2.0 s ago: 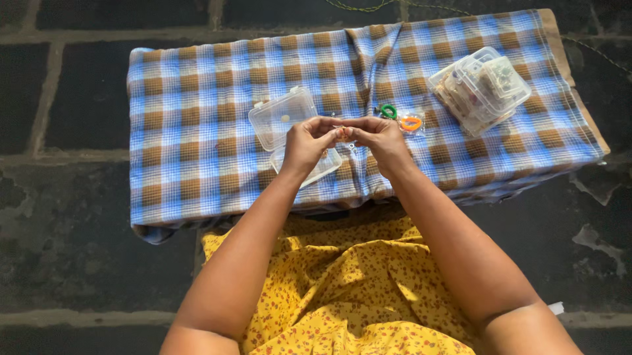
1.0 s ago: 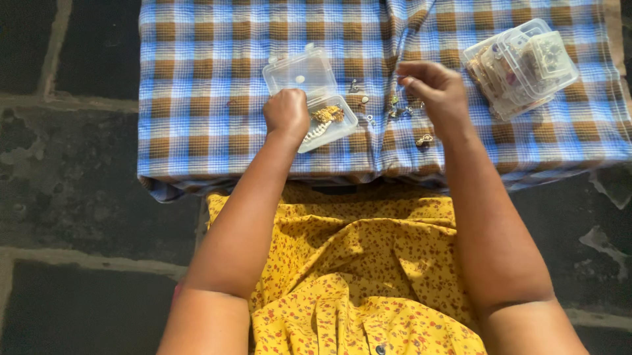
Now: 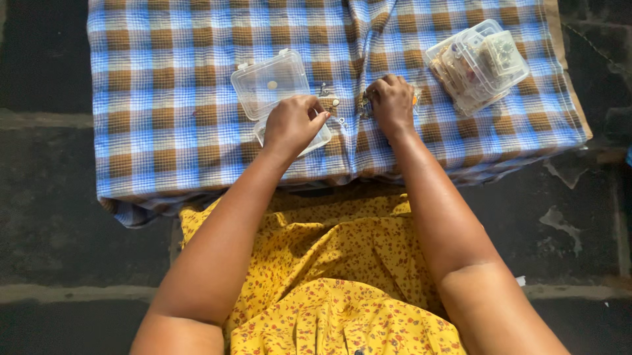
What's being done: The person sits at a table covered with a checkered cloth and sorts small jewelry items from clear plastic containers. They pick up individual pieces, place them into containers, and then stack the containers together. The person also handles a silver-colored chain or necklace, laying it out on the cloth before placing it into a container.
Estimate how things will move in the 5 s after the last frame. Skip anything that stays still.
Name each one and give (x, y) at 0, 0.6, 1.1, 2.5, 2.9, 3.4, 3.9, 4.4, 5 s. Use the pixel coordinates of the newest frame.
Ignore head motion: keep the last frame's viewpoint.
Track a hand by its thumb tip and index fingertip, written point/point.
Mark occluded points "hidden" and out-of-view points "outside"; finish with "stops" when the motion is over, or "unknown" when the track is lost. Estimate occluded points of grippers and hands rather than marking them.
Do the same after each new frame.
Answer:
dark silver dangling earring: (365, 106) (349, 97) (333, 101) (326, 99) (329, 105) (338, 105) (337, 106) (334, 110) (283, 131)
dark silver dangling earring: (363, 114) (363, 114) (363, 114) (363, 114) (363, 111) (353, 105) (345, 105) (339, 110) (287, 133)
left hand: (328, 114)/(319, 117) (343, 105)/(343, 86) (329, 94)/(331, 91) (320, 93)/(326, 87) (329, 95)/(332, 91) (336, 101)/(341, 95) (334, 101)/(340, 93) (331, 101)/(334, 94) (275, 127)/(275, 122)
right hand: (369, 92)/(369, 93) (357, 94)/(355, 85) (357, 90)/(358, 86) (388, 119)/(388, 112) (366, 115)/(366, 108) (360, 96)/(356, 94) (349, 97)/(347, 95) (341, 97)/(340, 96) (345, 92)/(347, 92)

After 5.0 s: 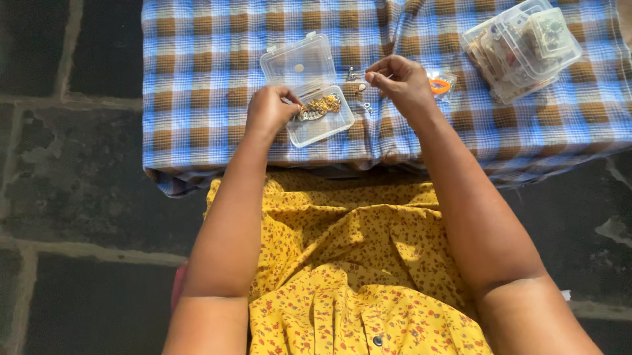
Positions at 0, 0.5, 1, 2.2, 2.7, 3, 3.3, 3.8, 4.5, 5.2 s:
small silver earring: hidden (418, 103) (418, 103) (368, 89) (351, 84) (341, 80) (339, 84) (342, 87) (354, 86) (355, 89)
small silver earring: (352, 73) (352, 73) (352, 73) (352, 73) (352, 73) (356, 73) (354, 77) (358, 81) (362, 81) (360, 89)
left hand: (298, 109)/(298, 105) (293, 99)/(293, 102) (373, 111)/(368, 111) (362, 82)/(373, 84) (335, 85)/(348, 76) (331, 84)/(339, 72) (333, 85)/(345, 67) (343, 88)/(343, 75) (348, 88)/(352, 77) (353, 91)/(356, 82)
right hand: (367, 74)/(370, 74) (410, 70)/(410, 67) (433, 130)/(433, 123) (378, 96)/(380, 89) (370, 99)/(352, 76) (362, 83)/(358, 71) (359, 80)/(359, 72) (367, 81)/(366, 77) (372, 76)/(373, 67) (367, 81)/(370, 76)

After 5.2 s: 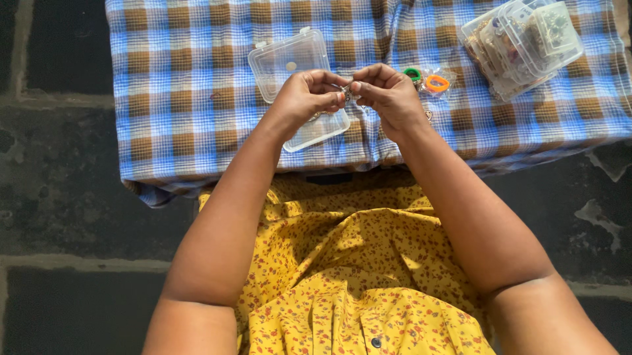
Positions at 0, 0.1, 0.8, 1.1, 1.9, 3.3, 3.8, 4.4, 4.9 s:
small silver earring: (346, 93) (346, 93) (338, 88) (336, 85) hidden hidden hidden hidden hidden
small silver earring: (351, 92) (351, 92) (339, 90) (337, 88) hidden hidden hidden hidden hidden
left hand: (343, 94)/(346, 84) (343, 93)/(346, 84) (333, 86)/(339, 83) (331, 83)/(335, 77) (297, 110)/(297, 104) (355, 91)/(357, 73) (351, 92)/(357, 88) (352, 85)/(357, 80) (348, 77)/(354, 72)
right hand: (357, 83)/(360, 78) (355, 84)/(358, 78) outside/(229, 352) (256, 351)/(240, 346) (395, 88)/(385, 68) (369, 81)/(367, 71) (374, 95)/(372, 87) (376, 93)/(372, 79) (372, 89)/(372, 76)

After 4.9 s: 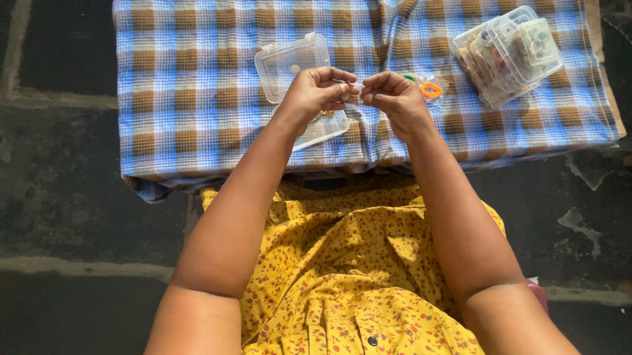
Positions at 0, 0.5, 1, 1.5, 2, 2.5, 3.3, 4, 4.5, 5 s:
round green and gold earring: (354, 91) (344, 91) (340, 88) (346, 92) (348, 92) (354, 93) (356, 100) (352, 97) stops
round green and gold earring: (387, 88) (387, 88) (387, 88) (387, 88) (387, 88) (385, 92) (385, 86) (384, 91) (379, 88) (363, 86)
small white loop earring: hidden hidden (358, 99) (378, 105) (397, 112) (397, 112) (397, 112) (397, 112) (397, 112) hidden
left hand: (346, 84)/(353, 80) (340, 81)/(349, 82) (339, 80)/(348, 74) (346, 85)/(353, 82) (347, 87)/(351, 80) (354, 87)/(357, 80) (357, 91)/(363, 85) (352, 86)/(361, 82) stops
right hand: (369, 97)/(369, 85) (343, 120)/(341, 111) (360, 102)/(361, 98) (401, 89)/(394, 87) (394, 89)/(393, 84) (397, 83)/(392, 75) (403, 103)/(400, 95) (386, 94)/(386, 88) (378, 80)/(385, 84) (368, 84)/(365, 78)

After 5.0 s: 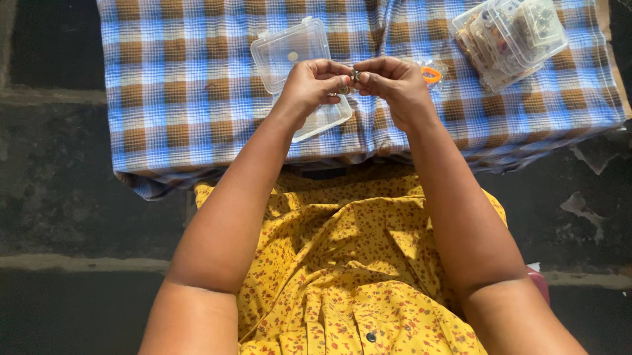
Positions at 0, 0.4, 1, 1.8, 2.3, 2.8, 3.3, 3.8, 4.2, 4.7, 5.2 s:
round green and gold earring: (344, 88) (345, 83) (344, 83) (347, 80) (347, 85) (339, 91) (339, 85) (339, 86) (348, 90) (350, 78) (358, 84)
left hand: (346, 77)/(349, 73) (346, 71)/(351, 65) (346, 71)/(346, 67) (345, 69)/(351, 63) (348, 73)/(352, 70) (346, 69)/(350, 75) (342, 68)/(349, 69) (346, 73)/(349, 69) (348, 78)/(345, 74) (351, 66)/(347, 60) (356, 74)/(358, 64)
right hand: (363, 74)/(360, 68) (367, 73)/(367, 70) (354, 79)/(357, 74) (356, 79)/(364, 73) (354, 81)/(366, 61) (356, 82)/(361, 62) (360, 88)/(361, 52) (357, 79)/(357, 64) (354, 83)/(355, 75) (360, 75)/(365, 70) (361, 71)/(364, 69)

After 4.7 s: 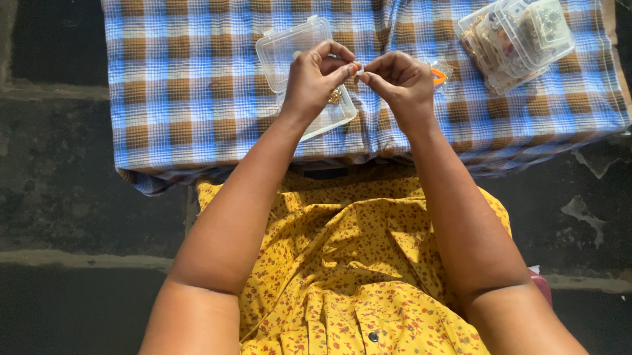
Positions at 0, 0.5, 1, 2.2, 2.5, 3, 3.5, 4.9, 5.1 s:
teal stone earring: hidden hidden hidden hidden (401, 86) (377, 84) (379, 81) (376, 74) (379, 75)
left hand: (355, 65)/(351, 58) (359, 72)/(362, 63) (329, 88)/(332, 86) (356, 108)/(349, 103) (360, 104)/(354, 98) (366, 91)/(368, 72) (375, 89)/(374, 70) (366, 80)/(366, 73) (365, 79)/(368, 72)
right hand: (364, 74)/(369, 69) (365, 70)/(368, 68) (356, 81)/(353, 60) (413, 110)/(416, 103) (399, 102)/(403, 86) (385, 80)/(381, 76) (389, 74)/(383, 69) stops

